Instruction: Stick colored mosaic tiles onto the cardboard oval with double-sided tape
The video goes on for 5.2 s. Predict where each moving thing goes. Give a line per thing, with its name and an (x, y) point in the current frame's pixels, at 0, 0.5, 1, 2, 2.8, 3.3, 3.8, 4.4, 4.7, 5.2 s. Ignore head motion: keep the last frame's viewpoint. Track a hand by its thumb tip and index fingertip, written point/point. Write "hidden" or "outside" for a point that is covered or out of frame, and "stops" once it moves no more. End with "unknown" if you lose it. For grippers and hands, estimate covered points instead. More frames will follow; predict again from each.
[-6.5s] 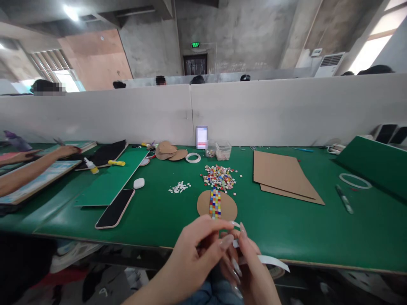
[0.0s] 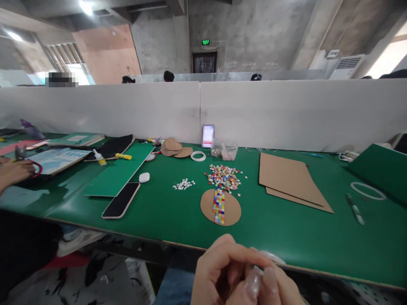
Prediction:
white double-sided tape roll: hidden hidden (302, 283) (251, 191) (233, 187) (232, 184) (232, 184) (233, 184) (234, 185) (242, 191)

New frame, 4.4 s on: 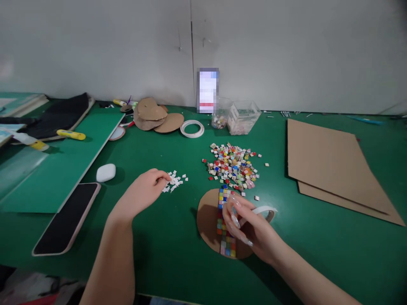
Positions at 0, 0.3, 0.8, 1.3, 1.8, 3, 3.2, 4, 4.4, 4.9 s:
white double-sided tape roll: (263, 214) (265, 216) (279, 228) (274, 231) (273, 236) (265, 216) stops
left hand: (166, 179)/(171, 182) (167, 168)/(168, 181) (228, 198)/(226, 217) (228, 198)/(228, 216) (230, 206)/(229, 218) (214, 231)/(213, 245) (215, 233)/(213, 243) (209, 240)/(212, 251) (210, 241)/(213, 250) (209, 243)/(211, 248)
right hand: (231, 200)/(234, 221) (233, 199)/(234, 219) (238, 196)/(240, 213) (232, 199)/(233, 217) (230, 203)/(220, 201) (232, 193)/(233, 211) stops

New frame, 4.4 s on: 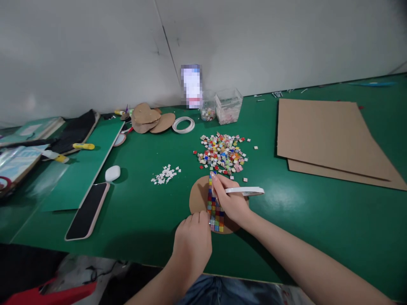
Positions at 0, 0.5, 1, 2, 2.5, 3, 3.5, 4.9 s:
white double-sided tape roll: (245, 191) (244, 191) (244, 191) (260, 182) (255, 185) (257, 185) (249, 199) (248, 207)
left hand: (201, 221)/(205, 228) (201, 223)/(204, 228) (195, 210)/(196, 221) (206, 165)/(210, 162) (216, 174)/(212, 172) (205, 164)/(205, 173) (214, 173)/(210, 186) (215, 176)/(212, 190)
right hand: (213, 177)/(217, 193) (213, 177)/(218, 192) (213, 177)/(219, 192) (222, 168)/(224, 161) (225, 165)/(223, 165) (229, 162)/(226, 159) (211, 184)/(223, 187) (217, 178)/(221, 193)

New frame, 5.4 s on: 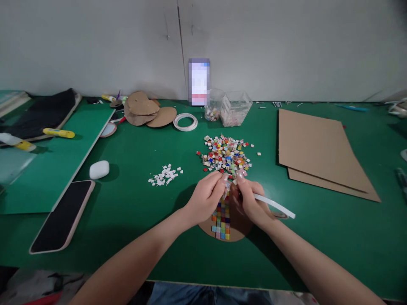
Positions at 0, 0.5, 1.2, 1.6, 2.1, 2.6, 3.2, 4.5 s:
white double-sided tape roll: (272, 208) (277, 198) (282, 190) (284, 194) (267, 200) (264, 201) (262, 201) (270, 212)
left hand: (226, 177)/(223, 193) (225, 176)/(223, 193) (223, 176)/(219, 192) (222, 174)/(217, 190) (224, 181)/(220, 193) (227, 184)/(221, 193) (232, 188)/(222, 196) (228, 192)/(228, 201)
right hand: (237, 176)/(241, 199) (244, 163)/(243, 178) (249, 159)/(253, 178) (247, 163)/(248, 184) (230, 179)/(235, 198) (229, 180)/(230, 198) (231, 182)/(228, 196) (231, 190)/(228, 202)

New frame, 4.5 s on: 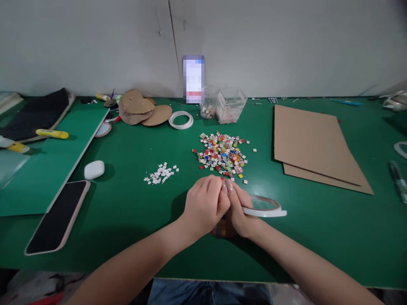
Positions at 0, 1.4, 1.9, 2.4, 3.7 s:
white double-sided tape roll: (263, 207) (263, 218) (263, 221) (263, 224) hidden

